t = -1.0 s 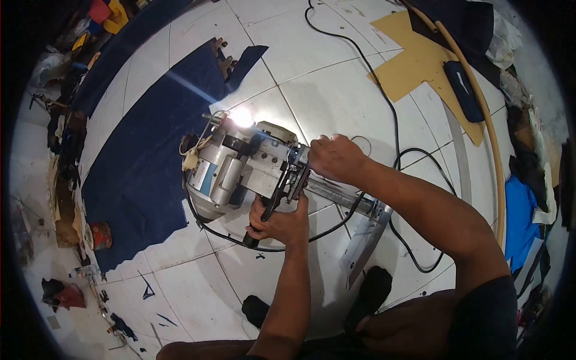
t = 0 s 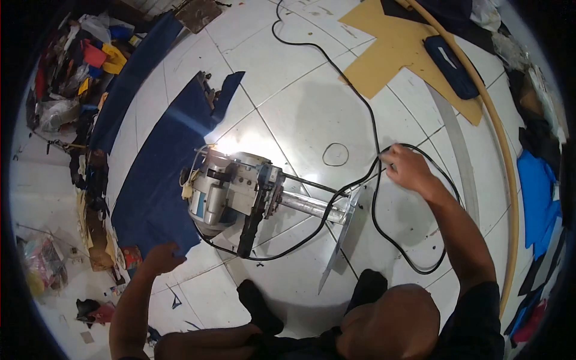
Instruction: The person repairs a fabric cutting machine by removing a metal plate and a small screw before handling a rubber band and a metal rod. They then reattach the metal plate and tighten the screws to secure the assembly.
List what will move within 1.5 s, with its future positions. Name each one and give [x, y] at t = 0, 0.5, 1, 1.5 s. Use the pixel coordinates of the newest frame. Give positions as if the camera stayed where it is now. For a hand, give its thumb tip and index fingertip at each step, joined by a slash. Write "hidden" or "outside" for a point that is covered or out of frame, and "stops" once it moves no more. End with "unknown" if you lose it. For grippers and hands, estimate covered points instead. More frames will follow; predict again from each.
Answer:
thin rubber band loop: [336, 155] [356, 149] [382, 153] [382, 153]
left hand: [187, 261]/[178, 251] [178, 255]/[172, 245] [177, 228]/[173, 221] [185, 188]/[198, 194]
right hand: [386, 167]/[385, 159] [356, 152]/[362, 149] [408, 163]/[411, 160] [219, 252]/[246, 250]

